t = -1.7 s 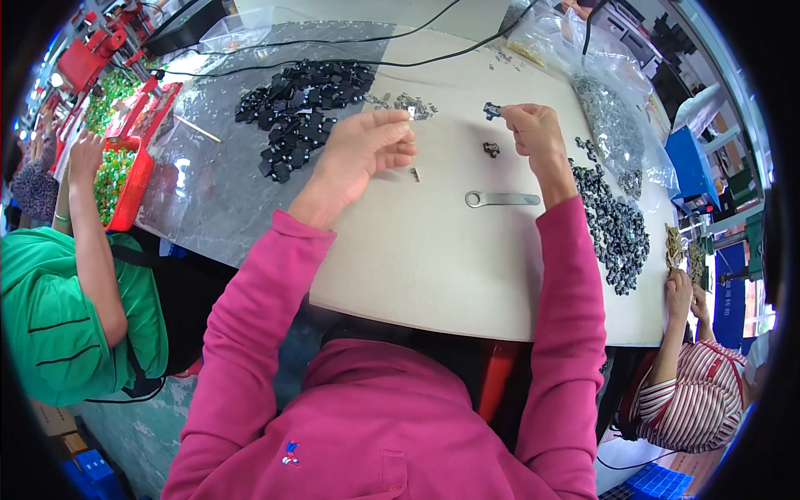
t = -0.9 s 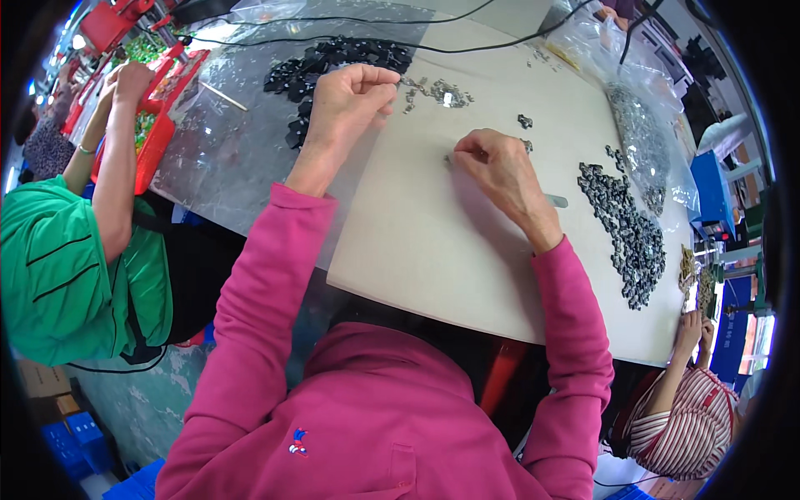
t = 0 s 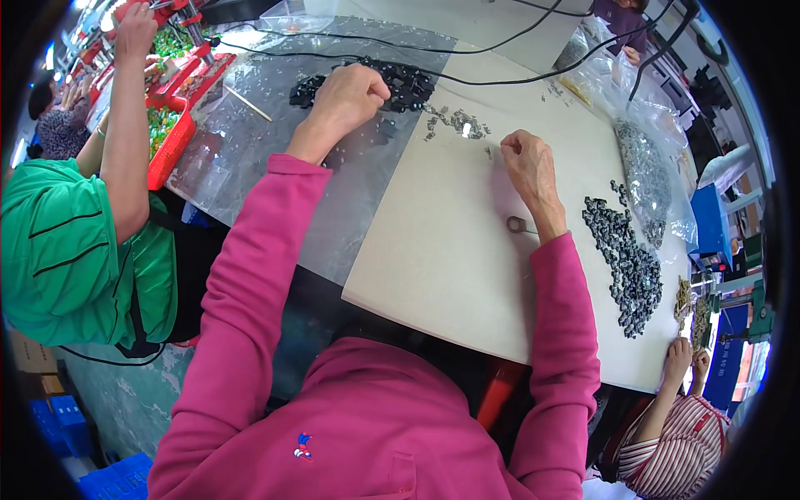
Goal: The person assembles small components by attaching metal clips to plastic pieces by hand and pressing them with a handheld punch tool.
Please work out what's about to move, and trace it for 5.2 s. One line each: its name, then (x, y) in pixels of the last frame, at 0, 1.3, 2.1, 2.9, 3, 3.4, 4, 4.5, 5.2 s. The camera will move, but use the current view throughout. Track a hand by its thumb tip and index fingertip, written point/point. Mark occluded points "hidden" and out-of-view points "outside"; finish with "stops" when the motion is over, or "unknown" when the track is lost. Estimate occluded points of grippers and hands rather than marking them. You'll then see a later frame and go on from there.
black plastic piece: hidden hidden (440, 165) (472, 156) (473, 158) (474, 162) (473, 160) (478, 169) (500, 182)
small metal clip: (489, 152) hidden (482, 180) (481, 163) (481, 163) (480, 163) (478, 163) (482, 170) hidden
left hand: (376, 96)/(378, 89) (435, 159)/(441, 156) (433, 171)/(428, 163) (474, 164)/(478, 151) (472, 165)/(477, 155) (475, 169)/(480, 160) (470, 159)/(474, 155) (475, 169)/(475, 164) (430, 112)/(434, 104)
right hand: (506, 147)/(507, 144) (491, 155)/(494, 152) (494, 182)/(495, 180) (488, 171)/(496, 170) (487, 173)/(494, 172) (487, 174)/(492, 171) (488, 168)/(485, 172) (500, 167)/(498, 176) (531, 159)/(528, 165)

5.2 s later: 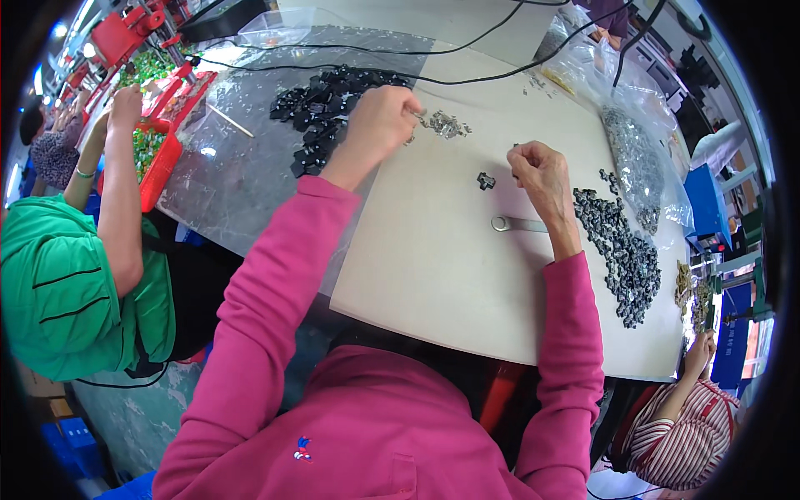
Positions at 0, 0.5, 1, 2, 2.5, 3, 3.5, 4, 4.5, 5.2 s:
black plastic piece: hidden hidden hidden (433, 139) (455, 160) (455, 155) (455, 150) (456, 156) (460, 164) (458, 167)
left hand: (412, 116)/(415, 107) (383, 103)/(387, 97) (393, 114)/(389, 104) (433, 127)/(439, 115) (452, 155)/(458, 132) (454, 153)/(459, 132) (451, 156)/(464, 119) (446, 162)/(468, 124) (450, 169)/(477, 129) (453, 171)/(477, 132)
right hand: (516, 156)/(515, 162) (422, 140)/(416, 136) (440, 160)/(438, 155) (471, 156)/(468, 162) (473, 155)/(477, 154) (470, 156)/(467, 159) (465, 167)/(467, 169) (475, 163)/(481, 161) (471, 166)/(478, 164) (470, 170)/(474, 167)

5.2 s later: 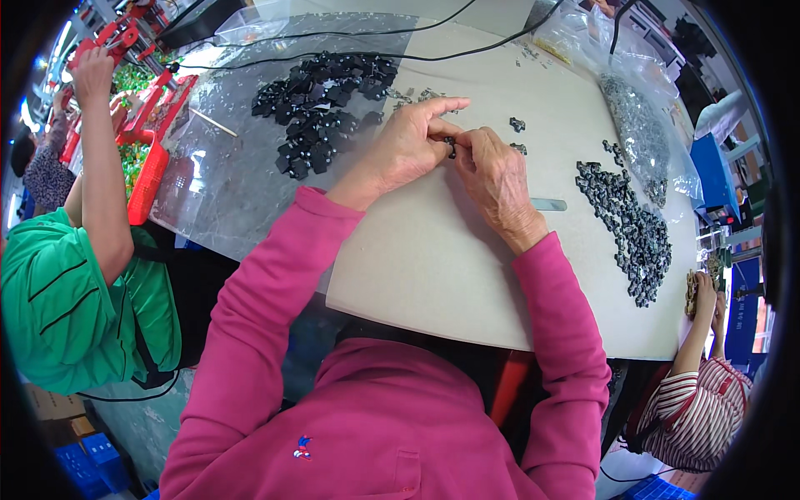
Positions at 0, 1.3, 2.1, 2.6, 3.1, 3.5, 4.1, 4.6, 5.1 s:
black plastic piece: (450, 146) (448, 142) (454, 140) (455, 131) (456, 134) (456, 136) (453, 138) (491, 124) (481, 136)
left hand: (444, 151)/(467, 108) (448, 145)/(450, 101) (450, 139)/(451, 99) (450, 132)/(451, 98) (454, 134)/(457, 104) (455, 136)/(458, 108) (451, 134)/(452, 107) (425, 105)/(425, 81) (369, 91)/(377, 80)
right hand: (463, 149)/(467, 145) (462, 147)/(463, 139) (467, 146)/(468, 139) (469, 142)/(472, 136) (469, 142)/(473, 139) (469, 143)/(472, 140) (467, 143)/(466, 149) (502, 128)/(500, 136) (494, 115)/(495, 119)

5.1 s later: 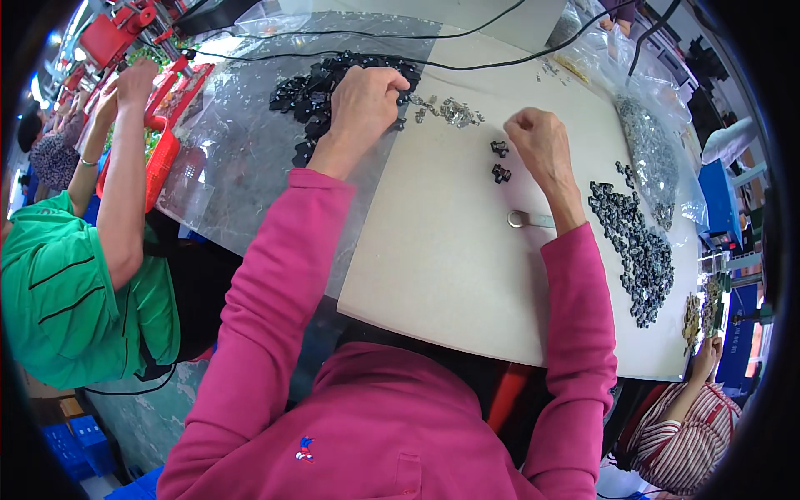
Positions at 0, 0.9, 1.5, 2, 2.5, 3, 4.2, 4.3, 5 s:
black plastic piece: hidden hidden (468, 130) (434, 206) (442, 194) (460, 125) (481, 151) stops
small metal clip: hidden hidden (486, 126) (481, 136) (490, 142) (478, 146) hidden hidden hidden
left hand: (392, 94)/(401, 84) (401, 105)/(399, 96) (465, 126)/(465, 123) (458, 142)/(459, 136) (447, 209)/(449, 190) (460, 127)/(462, 117) (479, 162)/(483, 142) (479, 162)/(483, 142) (476, 152)/(478, 138)
right hand: (515, 129)/(515, 133) (493, 121)/(494, 122) (496, 131)/(493, 136) (488, 142)/(487, 146) (502, 147)/(502, 152) (485, 158)/(483, 162) (490, 156)/(496, 155) stops

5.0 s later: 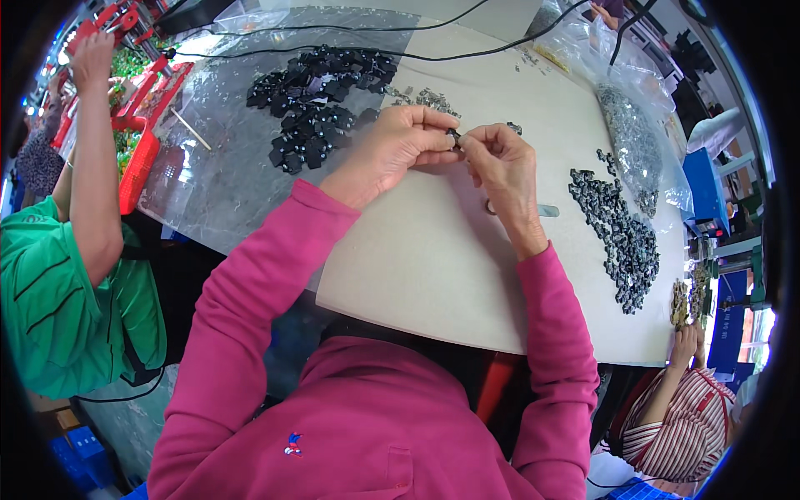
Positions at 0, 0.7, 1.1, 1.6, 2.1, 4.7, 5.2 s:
black plastic piece: (454, 140) (505, 120) (489, 128) stops
left hand: (452, 141)/(454, 128) (449, 121)/(446, 111) (418, 73)/(413, 58) (73, 195)/(120, 82) (57, 121)/(73, 72) outside (170, 0)/outside
right hand: (467, 142)/(471, 145) (512, 122)/(512, 132) (509, 115)/(511, 101) (685, 286)/(703, 176) unknown

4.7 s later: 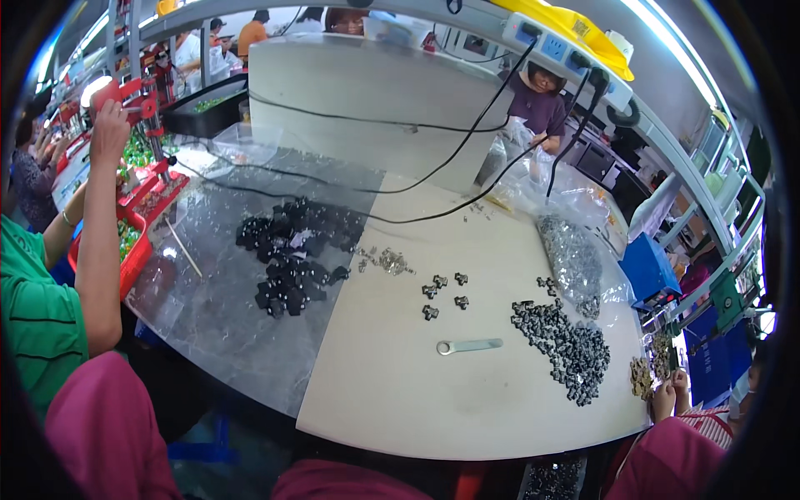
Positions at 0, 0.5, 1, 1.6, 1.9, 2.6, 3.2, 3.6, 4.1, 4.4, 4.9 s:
black plastic piece: (339, 274) (339, 274) (339, 274) (356, 260) (365, 260) (390, 260) (402, 277) (405, 276) (405, 288) stops
small metal clip: hidden hidden hidden hidden hidden (413, 271) (403, 284) (410, 286) hidden hidden hidden
left hand: (194, 110)/(205, 96) (230, 162)/(250, 141) (249, 174)/(267, 144) (352, 271)/(350, 257) (355, 262)/(357, 250) (388, 265)/(393, 252) (398, 276)/(402, 265) (399, 277)/(405, 268) (400, 286)/(412, 280) (400, 289)/(413, 283) (399, 284)/(406, 277)

